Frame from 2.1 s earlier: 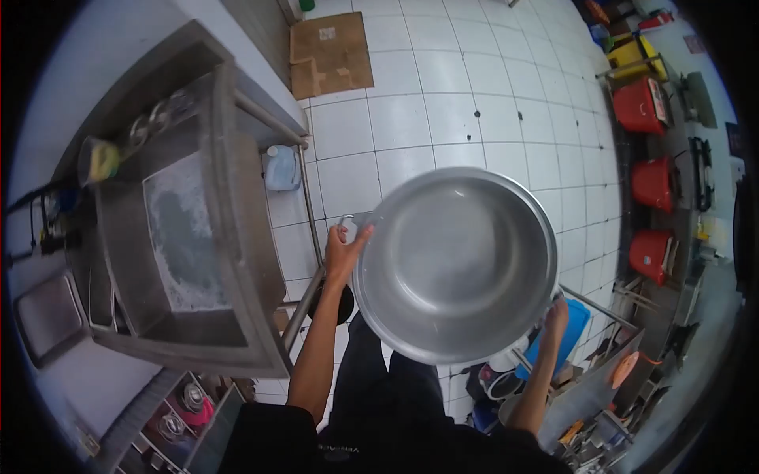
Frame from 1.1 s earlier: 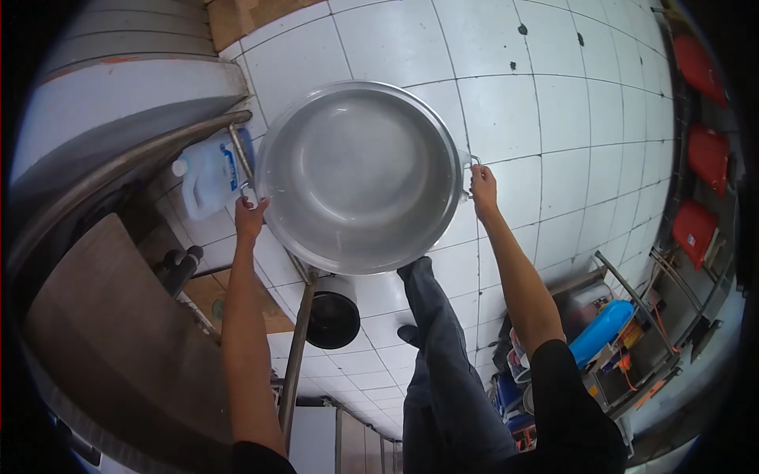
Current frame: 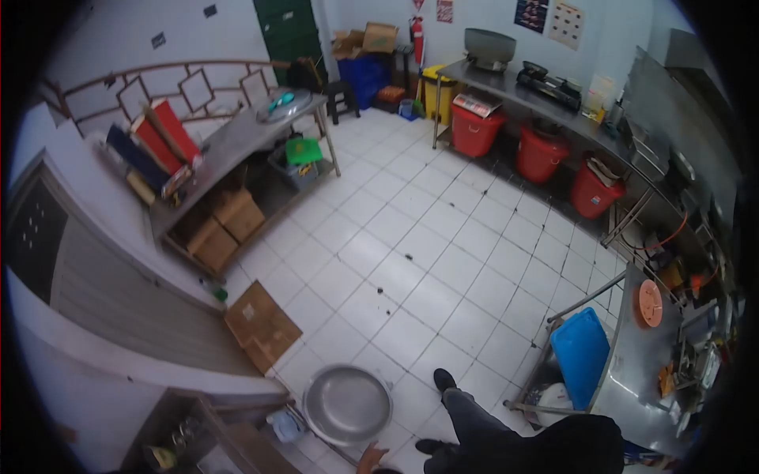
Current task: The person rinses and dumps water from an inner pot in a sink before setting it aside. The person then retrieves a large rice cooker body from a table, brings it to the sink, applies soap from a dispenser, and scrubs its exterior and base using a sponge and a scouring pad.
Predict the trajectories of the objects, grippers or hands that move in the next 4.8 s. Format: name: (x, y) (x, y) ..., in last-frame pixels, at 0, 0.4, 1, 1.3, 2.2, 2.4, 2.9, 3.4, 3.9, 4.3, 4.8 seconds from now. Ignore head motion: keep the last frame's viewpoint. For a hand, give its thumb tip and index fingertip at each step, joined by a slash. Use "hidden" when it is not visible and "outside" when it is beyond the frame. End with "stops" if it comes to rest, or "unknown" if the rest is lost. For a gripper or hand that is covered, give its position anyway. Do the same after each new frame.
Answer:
large grey rice cooker body: (489, 46) (489, 46) (489, 46) (489, 46) (488, 43) (489, 45) (489, 45) (486, 38) (477, 28) (464, 24) (454, 48)
left hand: (387, 443)/(378, 438) (410, 328)/(399, 328) (423, 190)/(418, 195) (421, 135)/(419, 141) (418, 89)/(417, 92) (412, 91)/(411, 94) (413, 84)/(412, 87) (452, 40)/(456, 44) (452, 27)/(460, 31) (447, 18)/(453, 30) (460, 45)/(453, 56)
right hand: (516, 421)/(520, 428) (513, 349)/(507, 367) (525, 256)/(523, 268) (498, 209)/(498, 221) (479, 32)/(482, 32) (477, 36)/(481, 36) (478, 31)/(484, 33) (480, 12)/(484, 15) outside/(468, 3) outside/(453, 3) (460, 26)/(451, 26)

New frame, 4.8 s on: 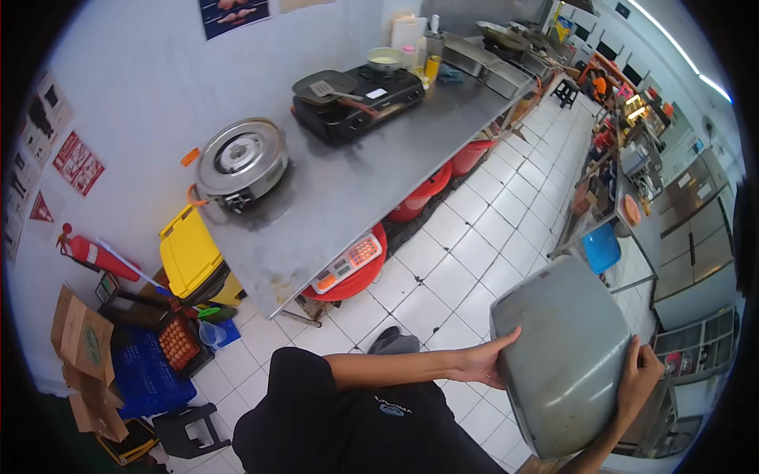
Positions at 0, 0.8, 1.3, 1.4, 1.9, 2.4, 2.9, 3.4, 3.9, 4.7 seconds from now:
large grey rice cooker body: (565, 353) (653, 345) (676, 339) (684, 334) (705, 339) (706, 346) (702, 362) (696, 384) (680, 410) (666, 423)
left hand: (519, 324)/(529, 350) (648, 314)/(637, 335) (674, 314)/(663, 332) (681, 314)/(671, 331) (702, 322)/(695, 335) (701, 331)/(696, 342) (698, 353)/(692, 360) (695, 377)/(691, 379) (684, 405)/(680, 404) (674, 417)/(668, 415)
right hand: (640, 337)/(638, 364) (681, 345)/(675, 357) (696, 339)/(692, 347) (701, 338)/(697, 346) (718, 337)/(716, 342) (716, 341)/(715, 343) (712, 359)/(711, 359) (705, 386)/(704, 384) (686, 418)/(685, 415) (671, 430)/(670, 428)

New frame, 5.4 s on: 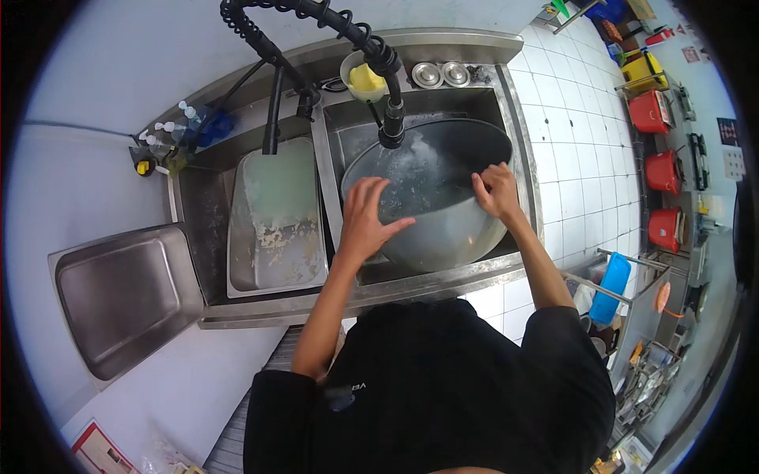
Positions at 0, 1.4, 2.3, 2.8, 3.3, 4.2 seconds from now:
yellow sponge: (365, 78) (362, 73) (377, 62) (365, 65) (359, 72) (497, 156)
left hand: (411, 220)/(394, 202) (419, 150)/(397, 164) (421, 145)/(395, 153) (405, 147)/(386, 155) (350, 93)/(347, 94) (386, 147)/(379, 159)
right hand: (474, 176)/(485, 189) (367, 78)/(369, 69) (379, 60)/(382, 53) (367, 56)/(366, 47) (352, 69)/(347, 60) (495, 162)/(496, 146)

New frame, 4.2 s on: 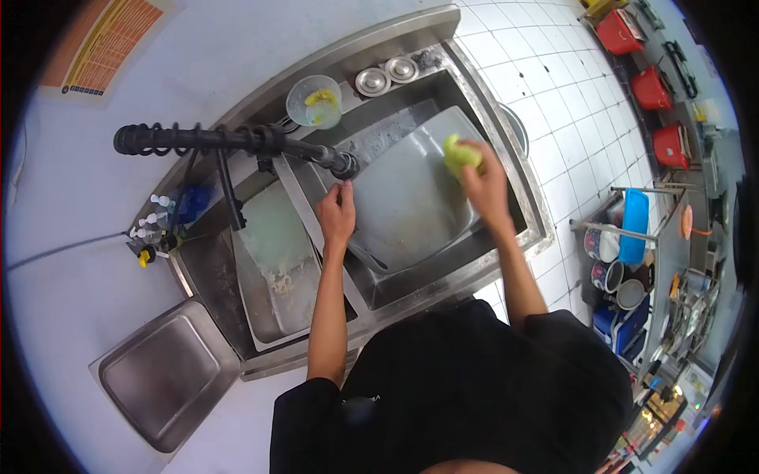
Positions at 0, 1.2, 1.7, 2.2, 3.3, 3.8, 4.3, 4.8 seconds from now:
large grey rice cooker body: (410, 192) (402, 183) (408, 184) (402, 178) (421, 175) stops
yellow sponge: (460, 155) (438, 164) (423, 191) (440, 135) (447, 144) (420, 174) (437, 163) (478, 157)
left hand: (346, 181)/(346, 192) (315, 196)/(319, 200) (321, 184)/(326, 181) (319, 193)/(322, 188) (383, 153)/(359, 148) (388, 154)/(363, 145) (383, 155)/(360, 149) (381, 154)/(361, 150)
right hand: (458, 163)/(455, 145) (452, 162)/(462, 146) (435, 196)/(440, 170) (452, 155)/(452, 134) (454, 151)/(450, 140) (439, 167)/(433, 162) (440, 168)/(438, 161) (469, 172)/(469, 166)

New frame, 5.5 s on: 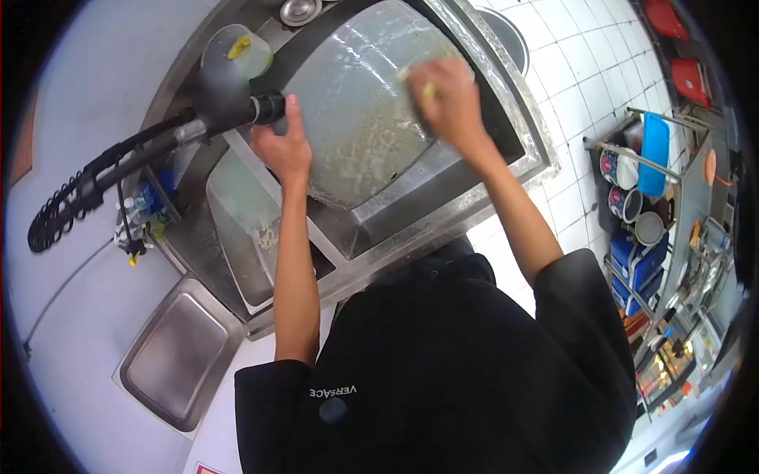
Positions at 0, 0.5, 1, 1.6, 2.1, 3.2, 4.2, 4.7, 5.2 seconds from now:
large grey rice cooker body: (371, 104) (345, 114) (358, 106) (357, 96) (367, 102) (353, 120) (303, 154) (306, 155) (314, 155)
yellow sponge: (423, 87) (270, 6) (233, 58) stops
steel wool scouring pad: outside outside outside (383, 117) (407, 95) (392, 142) (410, 100) (428, 96) (409, 85)
left hand: (293, 102)/(279, 104) (284, 124)/(271, 130) (281, 124)/(268, 128) (348, 95)/(333, 66) (346, 87)/(333, 58) (338, 85)/(329, 60) (331, 100)/(316, 75) (323, 76)/(298, 54) (331, 73)/(303, 53)
right hand: (419, 94)/(408, 86) (238, 18)/(248, 7) outside (401, 106)/(392, 82) (410, 114)/(396, 103) (406, 80)/(405, 75) (396, 80)/(415, 82) (416, 69)/(428, 83) (393, 76)/(412, 88)

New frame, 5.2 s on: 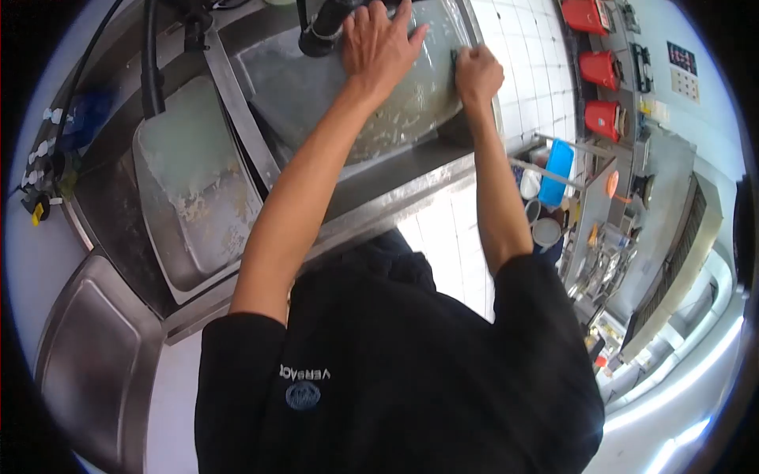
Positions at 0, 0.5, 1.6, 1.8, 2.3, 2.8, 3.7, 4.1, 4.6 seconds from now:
large grey rice cooker body: (356, 90) (359, 94) (405, 64) (411, 61) (412, 67) (417, 69) (401, 80) (409, 83) (413, 91)
steel wool scouring pad: (458, 65) (453, 54) (452, 2) (442, 1) outside (404, 110) (456, 86) (409, 117) (412, 125)
left hand: (424, 27)/outside (418, 23)/(408, 1) (410, 6)/outside (408, 11)/(396, 8) (398, 16)/(389, 7) (403, 14)/(396, 8) (401, 32)/(351, 35) (402, 35)/(353, 40) (407, 42)/(360, 46)
right hand: (451, 54)/(457, 69) (439, 49)/(447, 61) outside/(451, 0) outside/(442, 2) outside (422, 69)/(429, 79) (441, 87)/(445, 98) (446, 78)/(451, 88) (435, 98)/(439, 104)

